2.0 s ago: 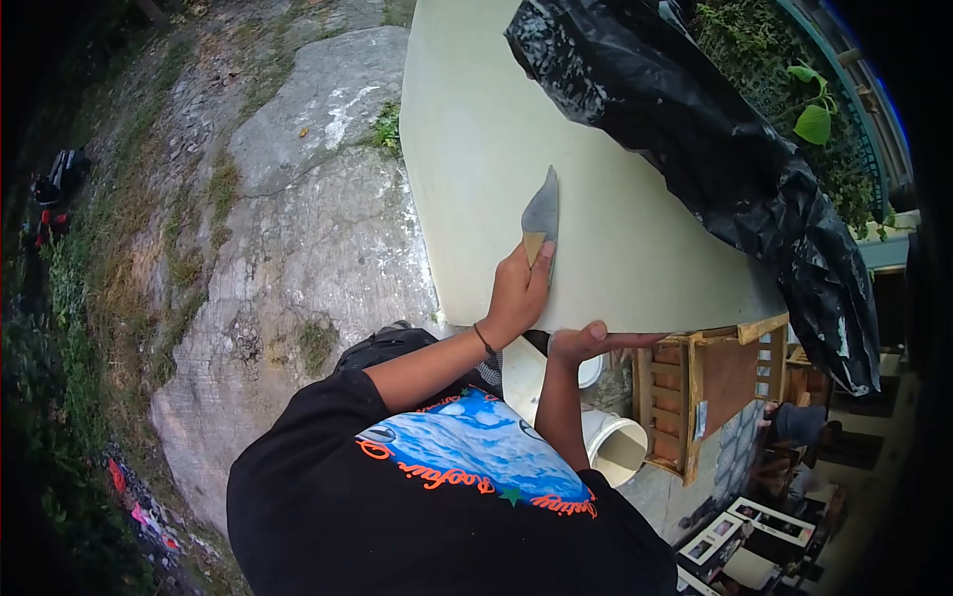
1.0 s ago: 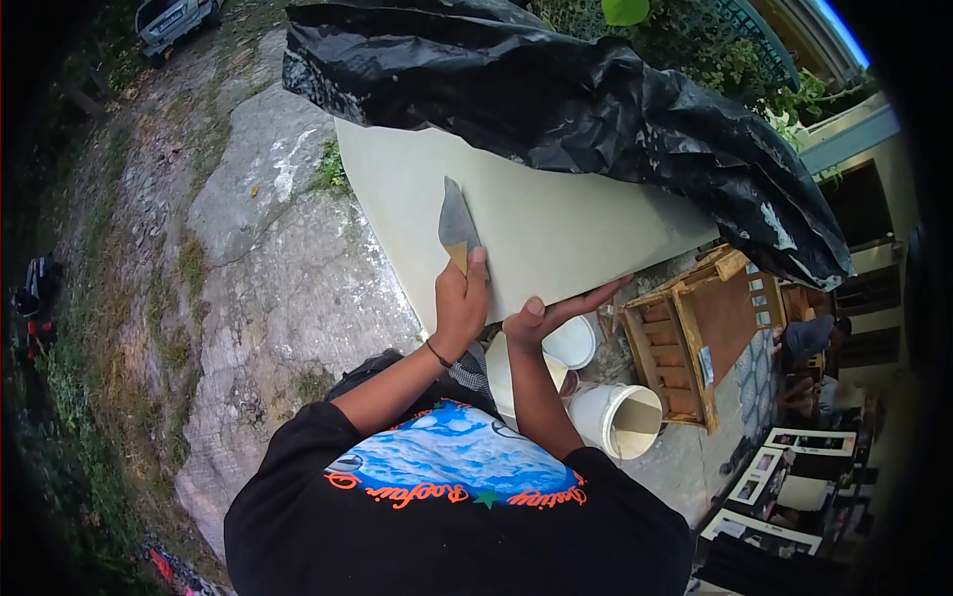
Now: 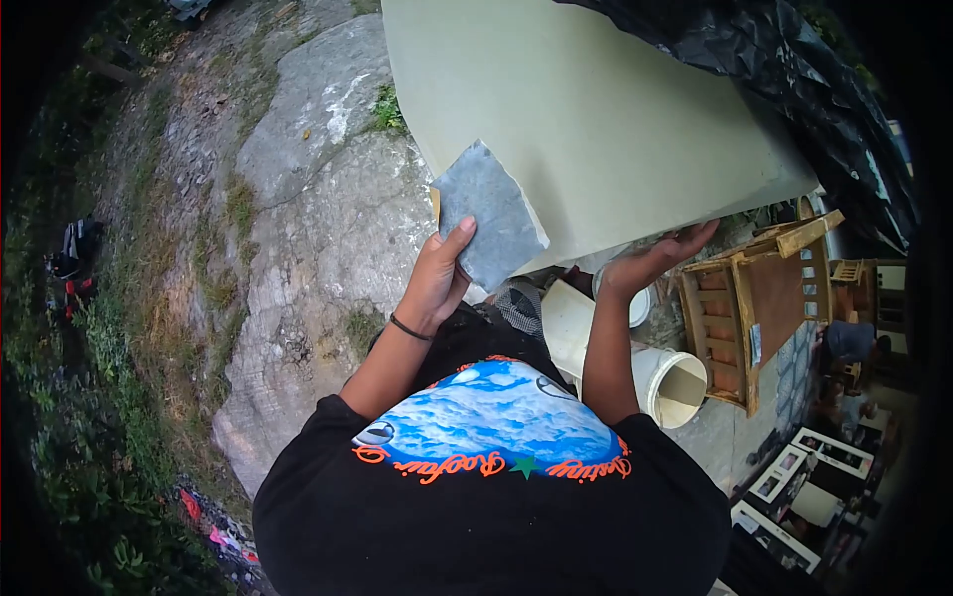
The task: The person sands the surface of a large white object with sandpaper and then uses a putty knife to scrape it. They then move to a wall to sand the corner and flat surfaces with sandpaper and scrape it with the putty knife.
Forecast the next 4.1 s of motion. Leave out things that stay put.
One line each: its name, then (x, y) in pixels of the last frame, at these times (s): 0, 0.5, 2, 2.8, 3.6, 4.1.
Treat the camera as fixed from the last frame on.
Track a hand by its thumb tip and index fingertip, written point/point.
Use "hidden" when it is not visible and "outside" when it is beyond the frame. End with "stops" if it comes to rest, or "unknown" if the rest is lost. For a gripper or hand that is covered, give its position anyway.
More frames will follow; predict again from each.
folded gray and tan sandpaper: (488, 215) (495, 244) (578, 501) (629, 536) (693, 553) (774, 482)
left hand: (469, 218)/(486, 215) (483, 248)/(488, 241) (498, 374)/(489, 372) (631, 439)/(618, 437) (744, 471)/(737, 467) (729, 479)/(723, 481)
right hand: (679, 247)/(719, 218) (637, 276)/(663, 257) (568, 509)/(559, 509) (627, 546)/(616, 545) (692, 554)/(686, 557) (773, 487)/(767, 487)

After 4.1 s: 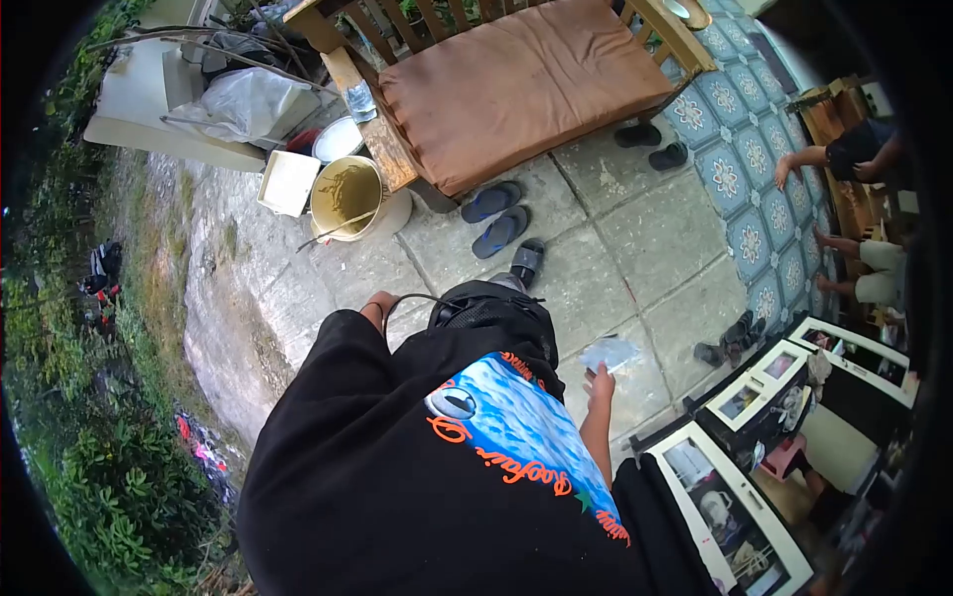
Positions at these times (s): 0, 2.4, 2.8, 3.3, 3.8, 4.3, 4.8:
folded gray and tan sandpaper: (609, 355) (809, 31) (815, 79) (797, 12) hidden hidden hidden
left hand: (404, 302)/(397, 305) (735, 46)/(735, 49) outside unknown
right hand: (601, 363)/(599, 365) (812, 33)/(810, 37) (816, 77)/(817, 84) (801, 39)/(802, 44) unknown

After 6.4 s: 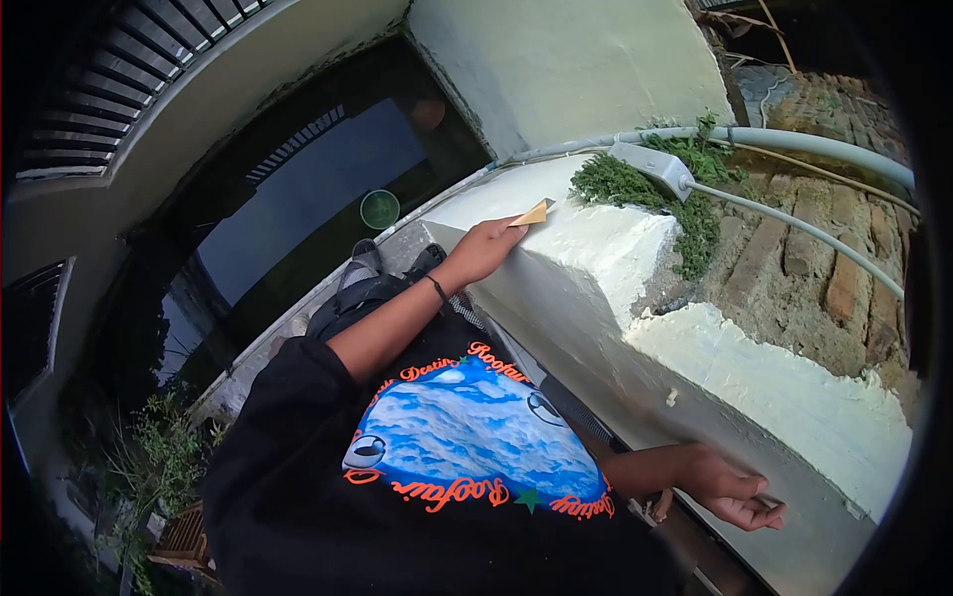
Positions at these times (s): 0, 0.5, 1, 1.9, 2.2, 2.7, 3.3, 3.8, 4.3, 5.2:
folded gray and tan sandpaper: (530, 216) (574, 211) (571, 216) (546, 257) (574, 268) (563, 288) (570, 289) (575, 284) (578, 305) (552, 229)
left hand: (521, 234)/(530, 215) (564, 225)/(546, 249) (564, 242)/(534, 265) (527, 269)/(555, 239) (559, 280)/(579, 253) (543, 290)/(571, 268) (542, 304)/(577, 279) (566, 295)/(584, 273) (555, 313)/(594, 292) (548, 242)/(547, 211)
right hand: (775, 476)/(791, 502) (784, 469)/(802, 495) (753, 447)/(773, 461) (748, 420)/(770, 434) (752, 421)/(771, 438) (748, 430)/(769, 443) (751, 433)/(770, 446) (752, 433)/(771, 449) (752, 438)/(771, 452) (749, 427)/(770, 439)

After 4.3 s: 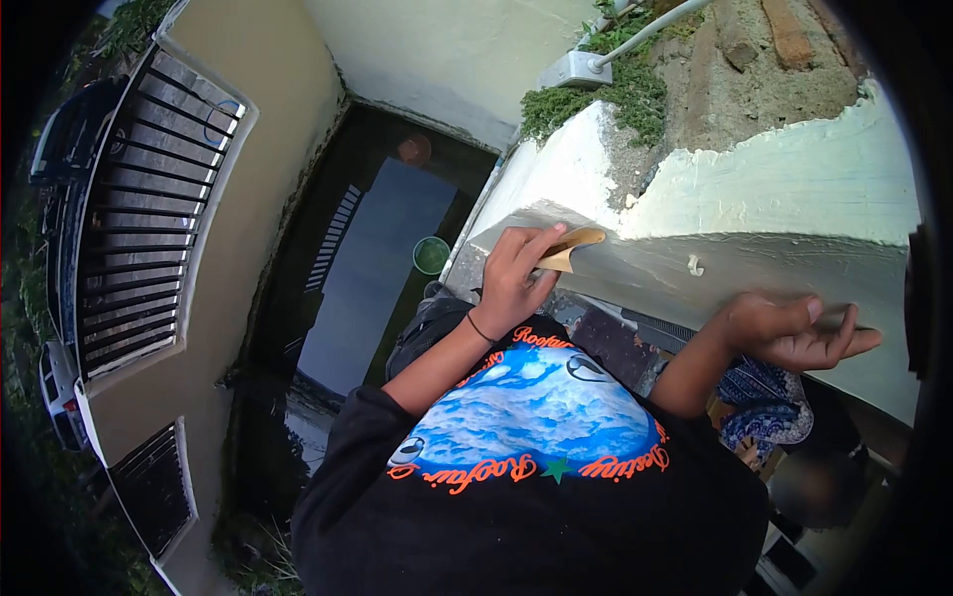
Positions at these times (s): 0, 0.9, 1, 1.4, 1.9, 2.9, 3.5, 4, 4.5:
folded gray and tan sandpaper: (566, 247) (516, 191) (518, 200) (510, 192) (515, 182) (502, 190) (522, 170) (497, 179) (504, 188)
left hand: (554, 267)/(567, 225) (515, 205)/(504, 179) (526, 212)/(518, 183) (507, 202)/(516, 226) (509, 193)/(510, 225) (504, 202)/(501, 228) (513, 189)/(515, 222) (479, 190)/(510, 205) (490, 201)/(515, 198)
right hand: (823, 295)/(859, 304) (814, 284)/(851, 288) (816, 285)/(851, 289) (818, 291)/(855, 292) (823, 287)/(855, 287) (818, 283)/(852, 286) (814, 288)/(846, 282) (811, 291)/(843, 283) (810, 287)/(840, 278)

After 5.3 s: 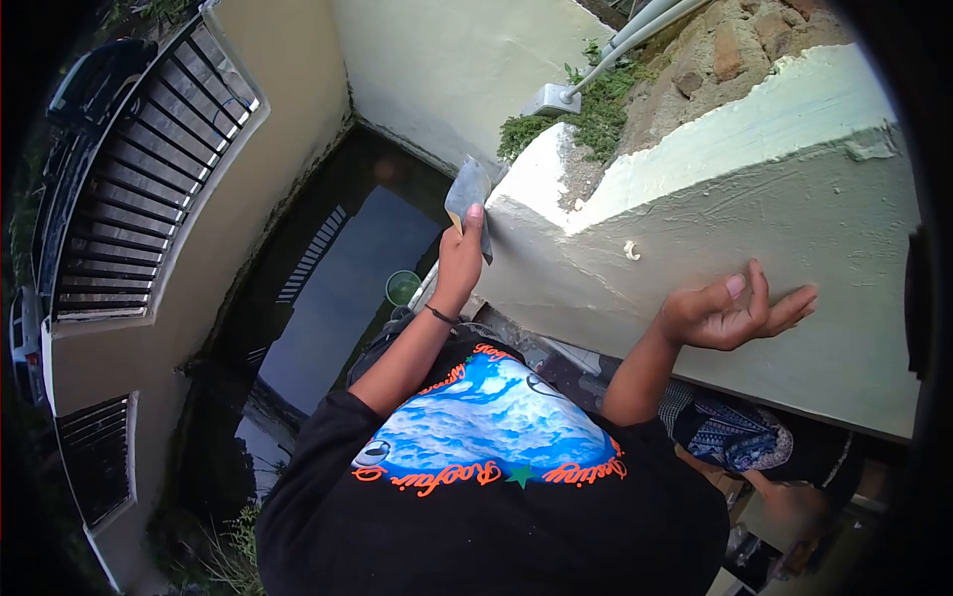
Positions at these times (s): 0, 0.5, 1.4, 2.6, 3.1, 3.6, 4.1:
folded gray and tan sandpaper: (469, 201) (536, 209) (693, 92) (749, 32) (743, 98) (757, 100) (765, 44)
left hand: (477, 205)/(487, 230) (548, 250)/(529, 187) (691, 168)/(697, 54) (728, 87)/outside (730, 150)/(731, 30) (758, 172)/(744, 47) (770, 132)/outside
right hand: (743, 280)/(757, 262) (679, 287)/(711, 261) (787, 372)/(821, 365) (798, 385)/(822, 371) stops

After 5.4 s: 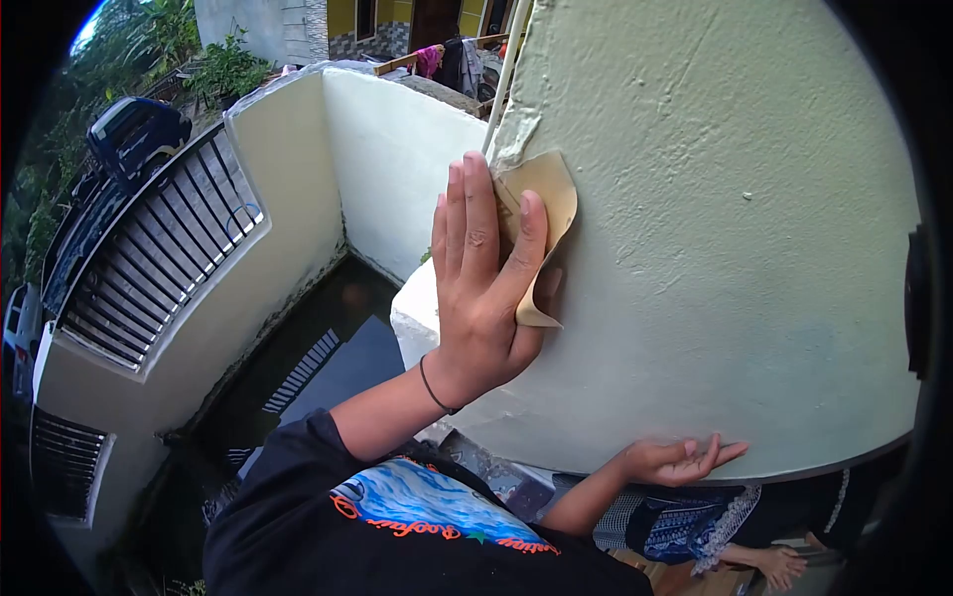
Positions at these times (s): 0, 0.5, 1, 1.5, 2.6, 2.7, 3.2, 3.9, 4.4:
folded gray and tan sandpaper: (541, 221) (525, 241) (526, 241) (540, 224) (539, 234) (550, 218) (566, 347) (597, 388) (740, 454)
left hand: (543, 270)/(540, 196) (538, 277)/(550, 217) (546, 280)/(553, 221) (554, 270)/(562, 206) (554, 274)/(565, 211) (562, 261)/(577, 195) (549, 379)/(561, 355) (579, 362)/(557, 379) (483, 247)/(491, 239)

